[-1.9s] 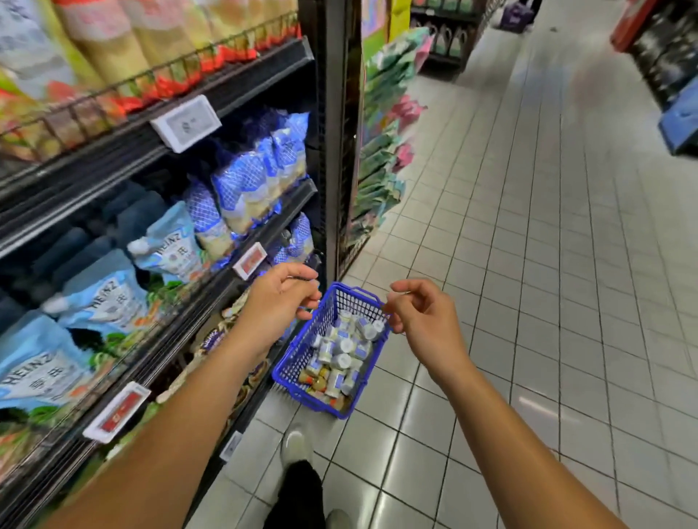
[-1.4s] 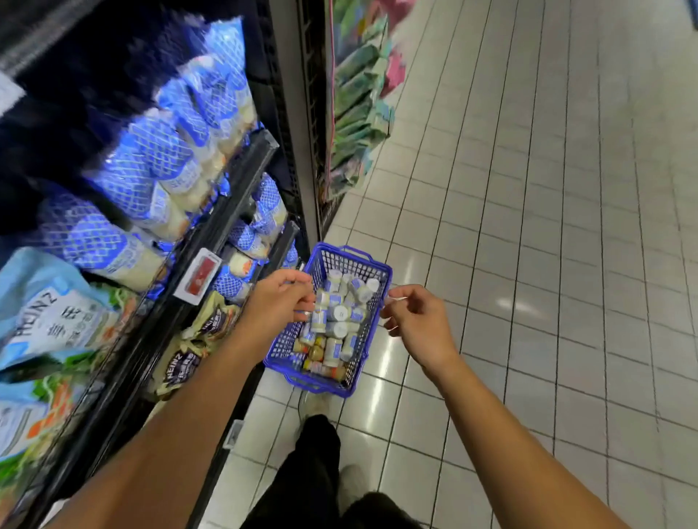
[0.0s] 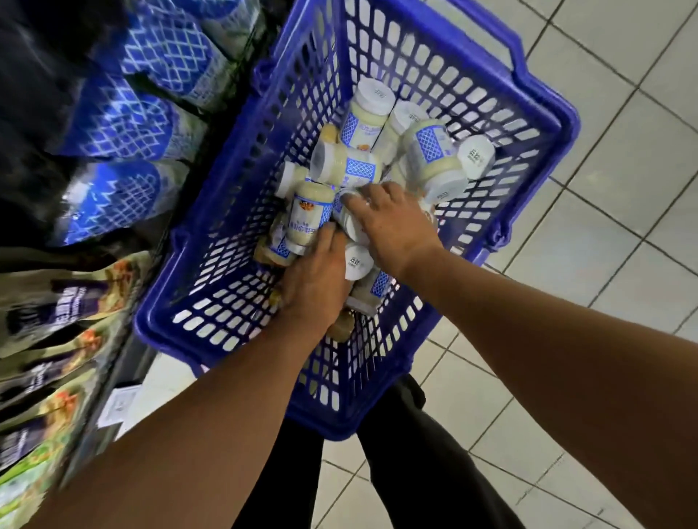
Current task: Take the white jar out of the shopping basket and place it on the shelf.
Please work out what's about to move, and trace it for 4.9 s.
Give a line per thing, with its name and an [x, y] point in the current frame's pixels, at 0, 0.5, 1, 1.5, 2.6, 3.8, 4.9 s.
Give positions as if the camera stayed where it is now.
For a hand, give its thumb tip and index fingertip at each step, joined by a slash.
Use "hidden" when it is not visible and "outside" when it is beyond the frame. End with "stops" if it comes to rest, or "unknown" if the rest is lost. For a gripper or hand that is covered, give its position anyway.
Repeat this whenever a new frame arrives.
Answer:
white-lidded mayonnaise jar with blue label: [353, 265] [337, 261] [312, 281] [189, 441] hidden hidden hidden
white-lidded mayonnaise jar with blue label: [354, 216] [361, 213] [392, 265] [457, 468] hidden hidden hidden
left hand: [344, 274]/[339, 232] [356, 275]/[337, 236] [295, 231]/[335, 240] unknown
right hand: [374, 237]/[348, 189] [361, 244]/[360, 193] [379, 242]/[368, 216] unknown

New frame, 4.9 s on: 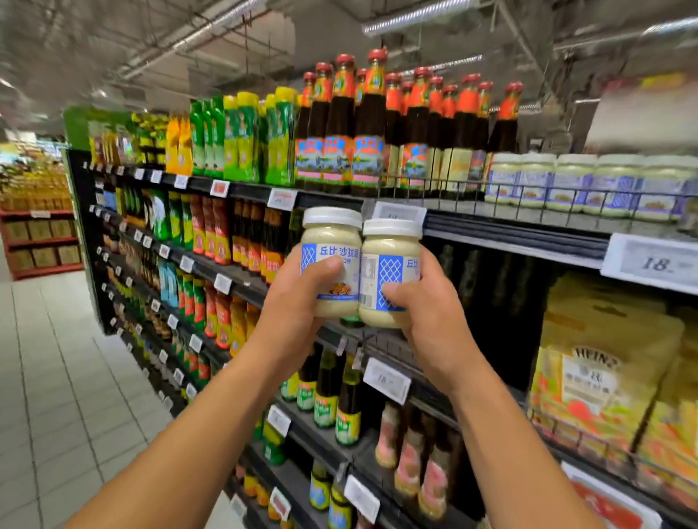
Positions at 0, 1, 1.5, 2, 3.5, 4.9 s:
white-lidded mayonnaise jar with blue label: [330, 263] [436, 122] [452, 175] [450, 173] [457, 174] hidden
white-lidded mayonnaise jar with blue label: [389, 273] [481, 118] [486, 175] [492, 178] [482, 175] hidden
left hand: [336, 264]/[343, 249] [447, 124]/[456, 123] [463, 181]/[478, 165] [454, 183]/[467, 145] [481, 134]/[487, 122] unknown
right hand: [383, 290]/[379, 249] [459, 138]/[466, 110] [460, 189]/[490, 170] [490, 181]/[500, 152] [480, 153]/[496, 139] unknown

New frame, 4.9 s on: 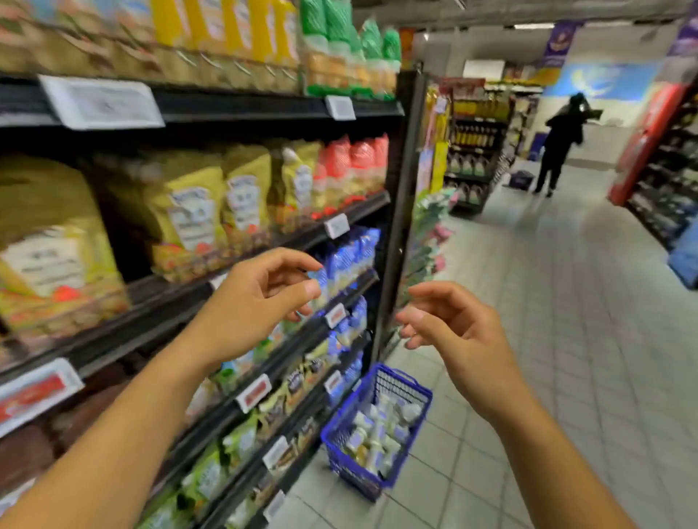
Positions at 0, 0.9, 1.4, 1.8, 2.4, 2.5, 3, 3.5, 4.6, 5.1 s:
white-lidded mayonnaise jar with blue label: hidden [377, 434] [377, 434] [377, 434] [377, 434] [377, 434] [378, 431] [377, 428] [376, 392] [385, 368]
white-lidded mayonnaise jar with blue label: hidden [402, 412] [402, 412] [402, 412] [402, 412] [402, 412] [400, 409] [400, 409] [392, 397] [402, 371]
left hand: [317, 284]/[319, 271] [377, 360]/[381, 354] [380, 340]/[383, 337] [391, 338]/[391, 337] [379, 392]/[378, 391] [378, 404]/[375, 403] [384, 440]/[371, 431] [383, 433]/[371, 429] [377, 387]/[380, 390] [388, 363]/[389, 364]
right hand: [402, 315]/[406, 298] [427, 372]/[425, 366] [423, 350]/[422, 346] [433, 354]/[428, 350] [409, 387]/[411, 388] [402, 398]/[406, 397] [401, 418]/[407, 406] [399, 413]/[406, 407] [392, 382]/[386, 388] [399, 368]/[396, 368]

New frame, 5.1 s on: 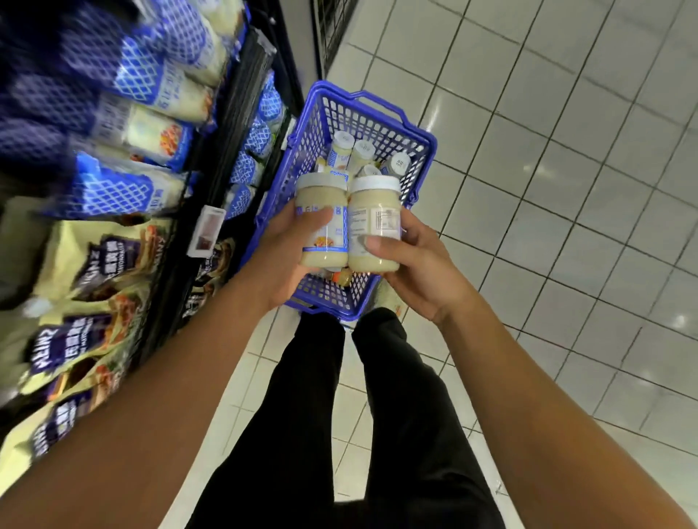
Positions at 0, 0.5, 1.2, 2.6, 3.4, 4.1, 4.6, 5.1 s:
white-lidded mayonnaise jar with blue label: [322, 220] [287, 255] hidden hidden hidden hidden hidden hidden
white-lidded mayonnaise jar with blue label: [374, 224] [396, 222] hidden hidden hidden hidden hidden hidden
left hand: [331, 213]/[335, 199] [319, 286]/[288, 223] unknown
right hand: [363, 247]/[355, 213] [424, 302]/[364, 202] unknown

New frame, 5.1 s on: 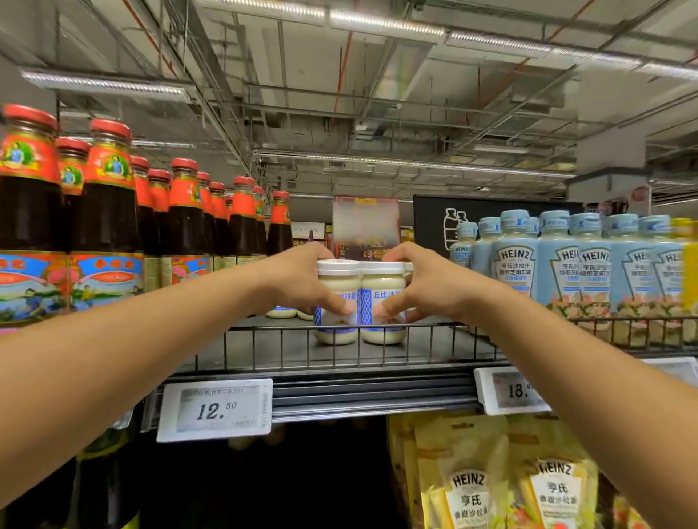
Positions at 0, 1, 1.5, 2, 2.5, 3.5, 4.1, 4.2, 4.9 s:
left hand: [354, 313]/[335, 283] [349, 309]/[356, 261] [348, 304]/[355, 260] [350, 306]/[353, 258] [358, 249]/[350, 229] outside outside outside outside
right hand: [376, 317]/[382, 271] [379, 300]/[376, 256] [378, 295]/[372, 254] [380, 294]/[378, 260] [355, 271]/[368, 256] outside unknown

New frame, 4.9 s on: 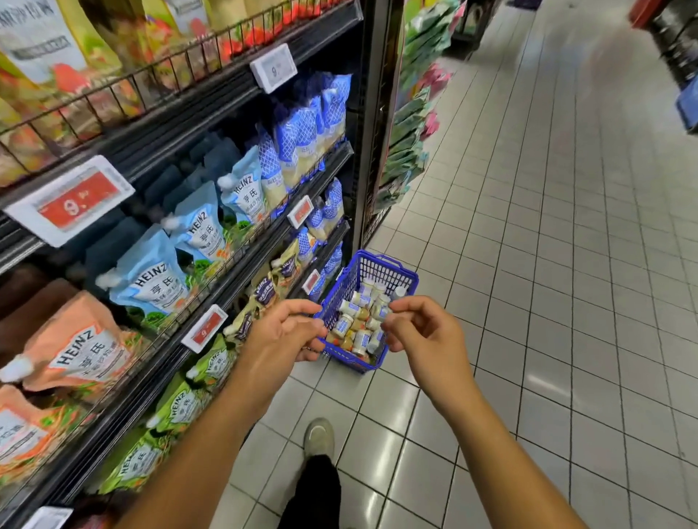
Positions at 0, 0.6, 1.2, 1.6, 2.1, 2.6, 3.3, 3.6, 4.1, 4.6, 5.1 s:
white-lidded mayonnaise jar with blue label: [361, 341] [361, 341] [361, 341] [361, 341] [361, 341] [359, 342] [354, 321] [359, 305] [365, 304] [379, 272] [390, 240]
white-lidded mayonnaise jar with blue label: hidden [381, 311] [381, 311] [381, 311] [381, 311] [378, 311] [375, 315] [380, 308] [382, 301] [399, 275] [414, 236]
left hand: [317, 325]/[321, 310] [340, 262]/[344, 254] [379, 244]/[380, 240] [374, 273]/[374, 270] [361, 324]/[359, 321] [367, 351]/[353, 345] [359, 326]/[349, 318] [360, 306]/[355, 301] [369, 306]/[367, 307] [387, 278]/[378, 273] [406, 244]/[385, 241]
right hand: [387, 319]/[386, 312] [396, 269]/[394, 265] [423, 254]/[421, 251] [410, 275]/[409, 274] [382, 302]/[383, 302] [385, 303]/[373, 308] [372, 309]/[373, 315] [376, 304]/[376, 309] [376, 295]/[383, 299] [390, 276]/[399, 275] [414, 242]/[414, 235]

